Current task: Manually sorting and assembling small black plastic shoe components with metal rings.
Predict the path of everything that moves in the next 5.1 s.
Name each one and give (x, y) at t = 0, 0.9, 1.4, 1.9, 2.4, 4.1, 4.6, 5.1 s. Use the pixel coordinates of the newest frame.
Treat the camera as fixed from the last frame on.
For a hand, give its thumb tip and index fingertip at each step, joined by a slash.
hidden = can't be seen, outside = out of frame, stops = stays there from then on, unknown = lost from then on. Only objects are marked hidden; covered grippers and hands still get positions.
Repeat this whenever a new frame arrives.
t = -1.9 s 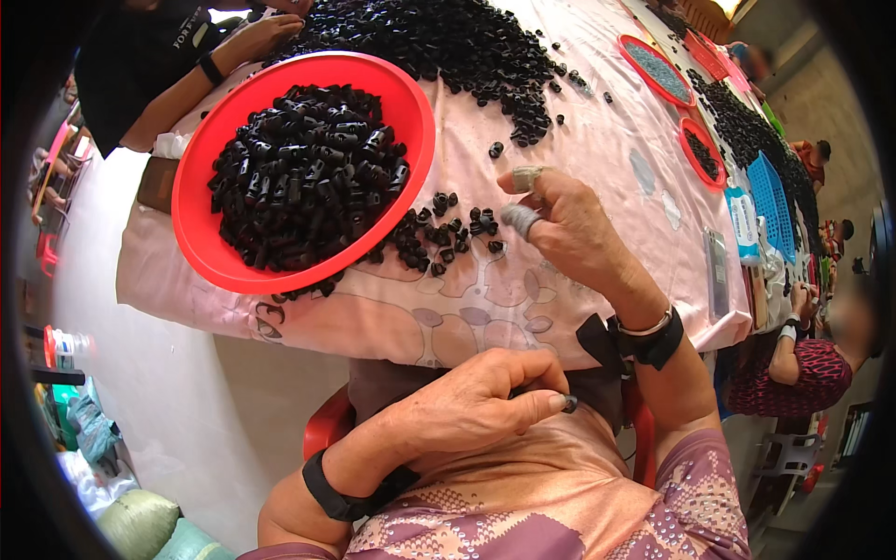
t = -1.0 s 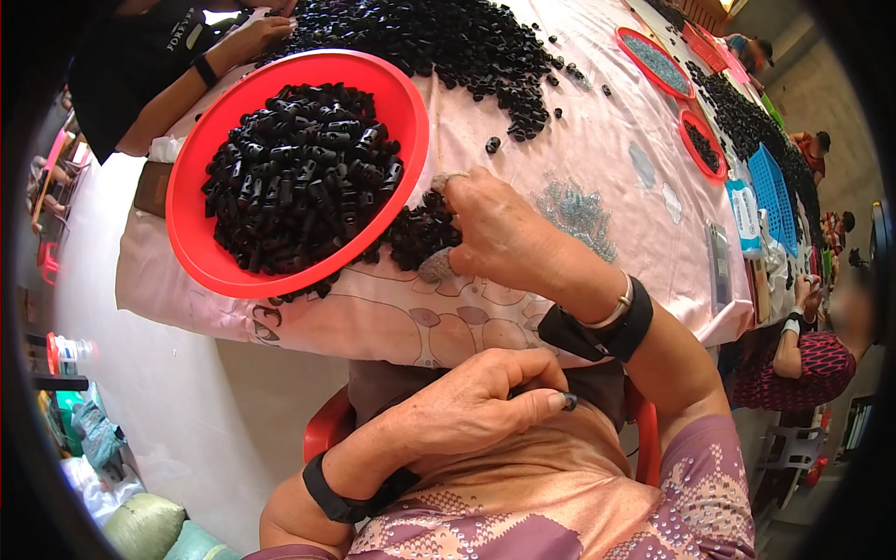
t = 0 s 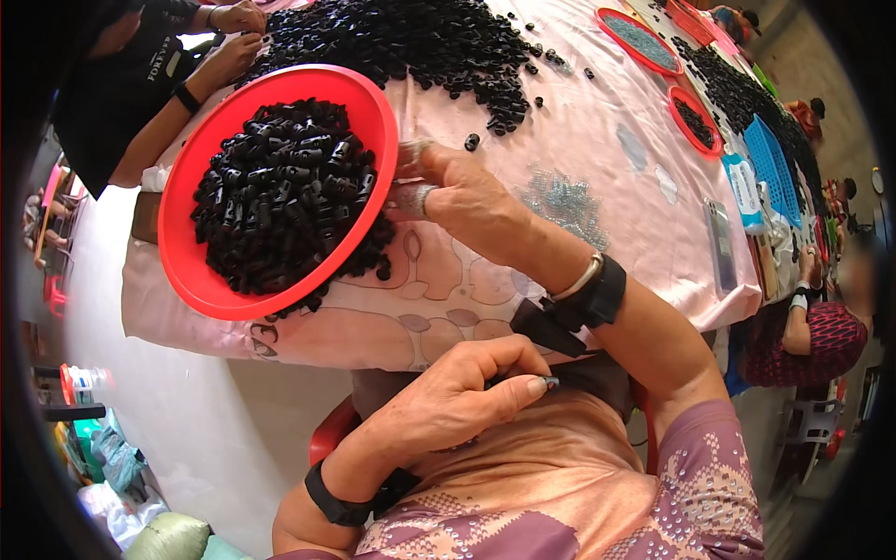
black plastic components: (550, 382) (553, 383) (504, 312) (510, 333) (517, 336) (527, 349) (500, 322) (496, 317)
small heap of black plastic caps: (378, 241) (396, 189) stops
left hand: (552, 382)/(547, 383) (554, 384)/(550, 383) (492, 318)/(506, 318) (495, 319)/(506, 325) (510, 338)/(510, 336) (526, 354)/(527, 350) (494, 323)/(494, 318) (495, 320)/(496, 315)
right hand: (396, 196)/(375, 172) (426, 209)/(417, 190) (493, 232)/(472, 213) (514, 355)/(509, 317) (543, 298)/(538, 275) (485, 288)/(477, 271) (514, 304)/(503, 287) (515, 310)/(512, 287)

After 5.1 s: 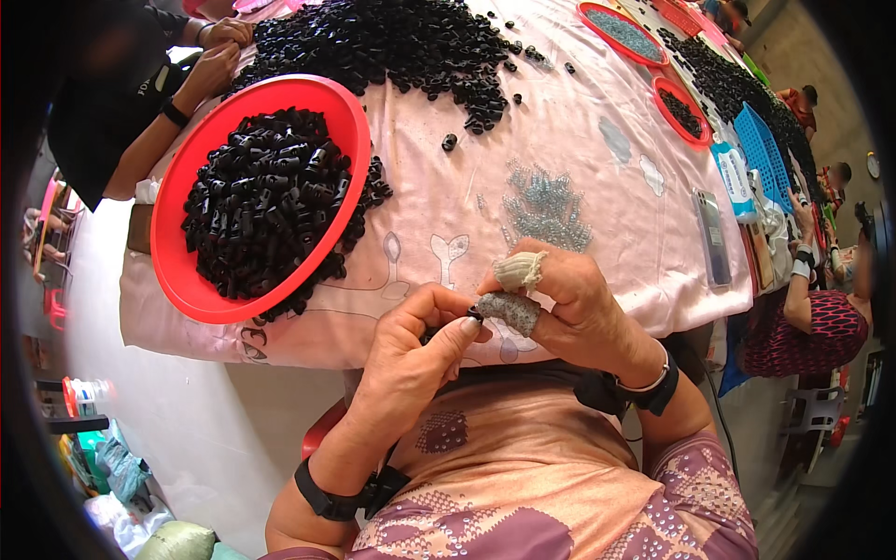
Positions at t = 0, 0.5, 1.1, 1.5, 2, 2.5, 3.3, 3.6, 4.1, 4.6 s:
left hand: (474, 318)/(476, 313) (473, 318)/(480, 310) (464, 312)/(471, 299) (458, 311)/(467, 297) (455, 307)/(467, 302) (451, 307)/(465, 299) (456, 315)/(467, 311) (456, 317)/(465, 311) (457, 320)/(465, 314) (463, 319)/(471, 317)
right hand: (493, 308)/(488, 284) (488, 317)/(484, 297) (506, 308)/(473, 285) (496, 311)/(473, 290) (492, 308)/(475, 287) (502, 311)/(468, 289) (520, 223)/(516, 201) (466, 177)/(464, 162) (369, 147)/(366, 143) (387, 150)/(383, 138)

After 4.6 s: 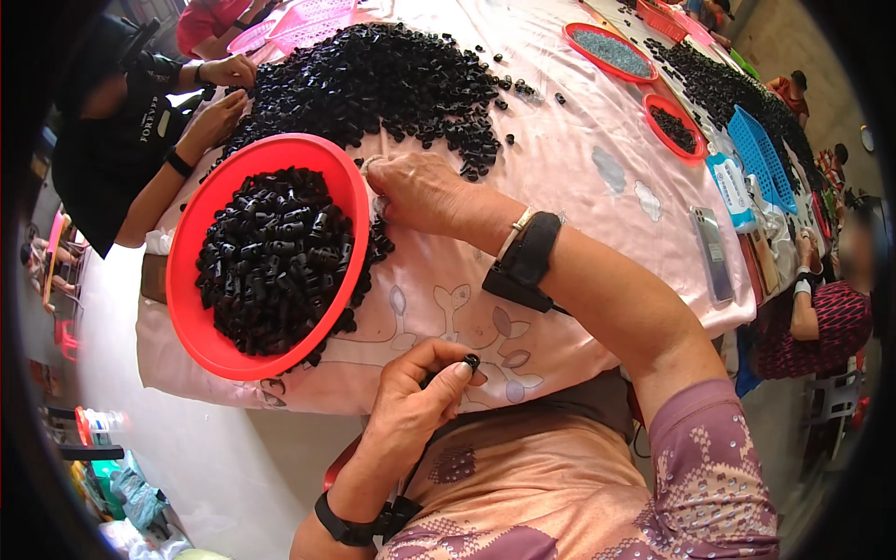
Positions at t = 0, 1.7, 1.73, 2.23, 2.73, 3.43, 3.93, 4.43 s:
left hand: (467, 365)/(475, 361) (452, 354)/(461, 347) (452, 354)/(461, 347) (457, 355)/(466, 352) (461, 359)/(470, 355) (466, 367)/(473, 363) (474, 373)/(473, 372) (474, 369)/(484, 376)
right hand: (388, 200)/(382, 188) (485, 364)/(460, 336) (485, 364)/(461, 337) (473, 379)/(467, 344) (467, 385)/(464, 347) (474, 394)/(489, 354) (472, 398)/(494, 367) (478, 390)/(499, 357)

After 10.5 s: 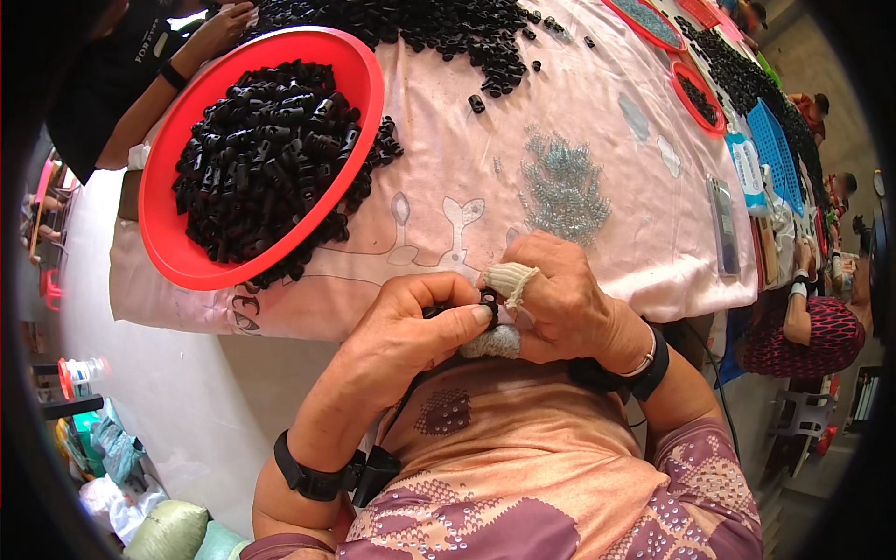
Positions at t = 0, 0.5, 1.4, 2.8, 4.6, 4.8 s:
black plastic components: (489, 308) (486, 310) (490, 306) (491, 318) (91, 106) (135, 105)
right hand: (492, 331)/(511, 298) (493, 336)/(524, 311) (482, 330)/(505, 292) (493, 345)/(526, 316) (431, 426)/(427, 409) (432, 433)/(430, 415)

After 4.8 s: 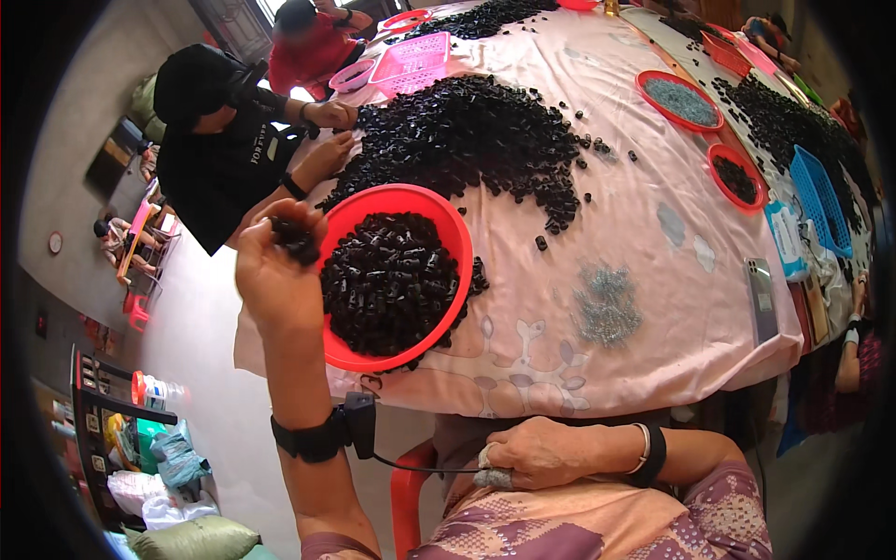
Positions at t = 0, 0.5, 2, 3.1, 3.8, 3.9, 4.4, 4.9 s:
bunch of small metal rings: (608, 307) (608, 307) (594, 295) (628, 270) (598, 290) (615, 288) stops
left hand: (257, 221)/(285, 202) (380, 314)/(421, 305) (538, 397)/(542, 390) (564, 413)/(569, 399) (563, 408)/(565, 394) (563, 408)/(567, 395) (567, 440)/(570, 415) (560, 441)/(563, 426)
right hand: (494, 479)/(495, 468) (504, 473)/(506, 460) (571, 347)/(575, 284) (614, 240)/(611, 243) (594, 292)/(596, 271) (577, 312)/(578, 284) (565, 357)/(553, 345) (552, 395)/(554, 376)

